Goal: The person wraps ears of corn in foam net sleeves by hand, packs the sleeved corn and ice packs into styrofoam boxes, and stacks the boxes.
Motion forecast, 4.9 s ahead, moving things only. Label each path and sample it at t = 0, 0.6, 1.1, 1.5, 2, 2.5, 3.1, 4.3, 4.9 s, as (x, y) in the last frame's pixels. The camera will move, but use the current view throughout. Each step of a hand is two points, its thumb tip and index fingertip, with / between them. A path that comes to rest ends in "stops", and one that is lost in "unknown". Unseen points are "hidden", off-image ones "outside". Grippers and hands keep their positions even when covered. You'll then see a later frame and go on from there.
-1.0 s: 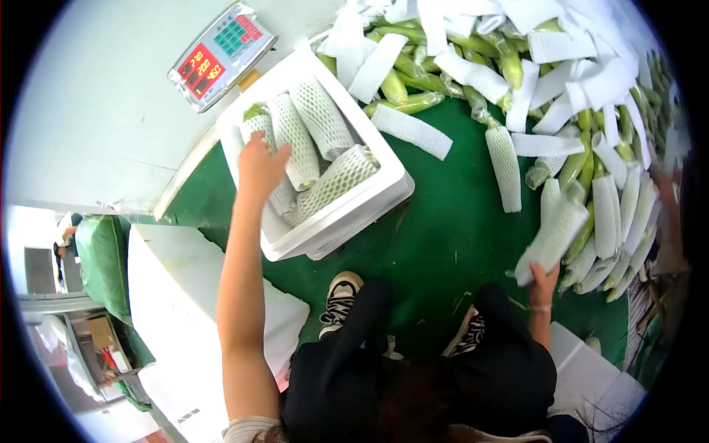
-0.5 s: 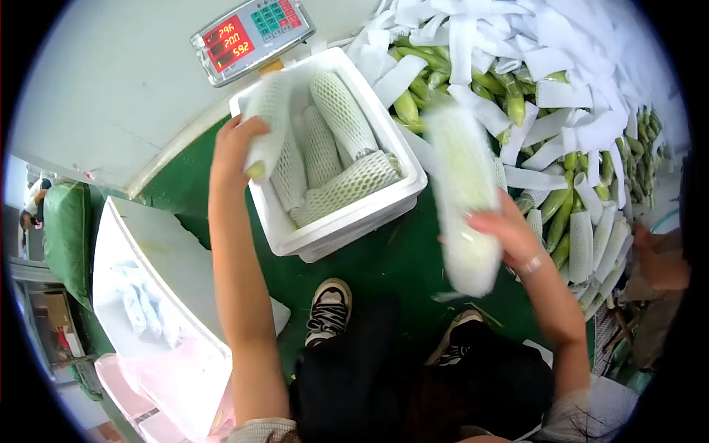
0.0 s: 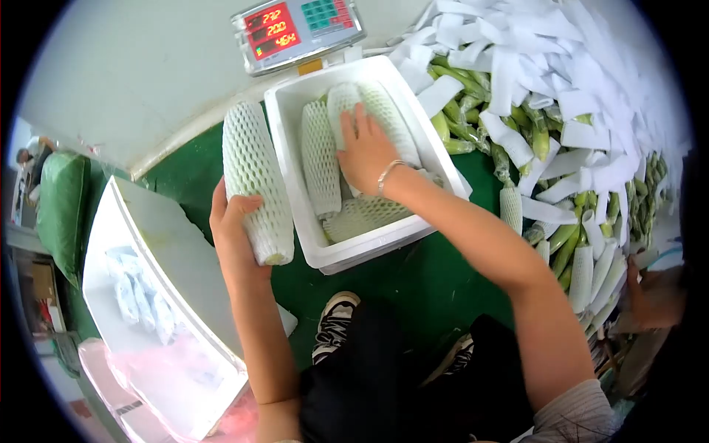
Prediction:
white styrofoam box of corn: (360, 164) (360, 164) (360, 164) (360, 164) (360, 164) (360, 164) (360, 164) (360, 164) (382, 176)
corn ear in foam net sleeve: (257, 183) (531, 262) (563, 243) (552, 256) (536, 275) stops
plastic ice pack: hidden hidden hidden (122, 295) (139, 289) (389, 149) (378, 199) (368, 199) (405, 201)
left hand: (252, 203)/(244, 169) (497, 328)/(517, 283) (146, 383)/(132, 371) (144, 306)/(124, 310) (139, 303)/(127, 291) (364, 198)/(367, 101) (400, 173)/(387, 143) (385, 144)/(377, 125) (335, 221)/(339, 219)
right hand: (339, 158)/(345, 116) (535, 266)/(540, 249) (565, 256)/(584, 248) (560, 269)/(570, 254) (548, 338)/(558, 327) (496, 311)/(501, 295) (456, 207)/(461, 167) (372, 243)/(385, 205) (347, 248)/(357, 229)

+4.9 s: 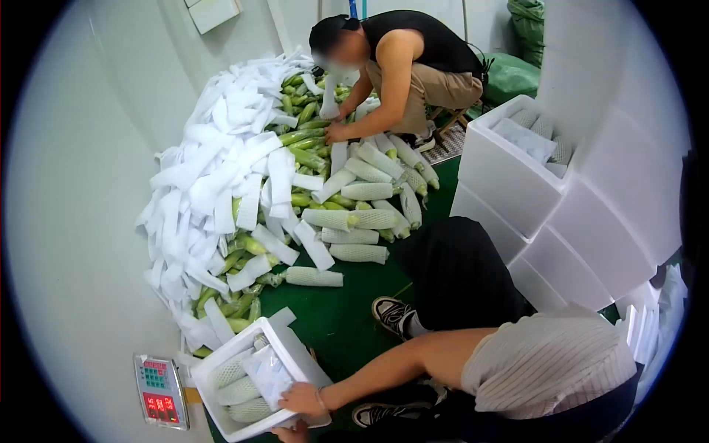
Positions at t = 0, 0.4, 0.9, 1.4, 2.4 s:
white styrofoam box of corn: (260, 379) (268, 361) (380, 128) (533, 124) (519, 117)
plastic ice pack: (269, 374) (270, 355) (347, 103) (529, 87) hidden
left hand: (281, 413)/(285, 409) (276, 379)/(280, 373) (351, 219)/(359, 207) (426, 88)/(427, 89) (470, 87)/(468, 88)
right hand: (296, 410)/(284, 403) (300, 400)/(286, 393) (304, 267)/(275, 211) (518, 97)/(519, 55) (587, 101)/(592, 101)

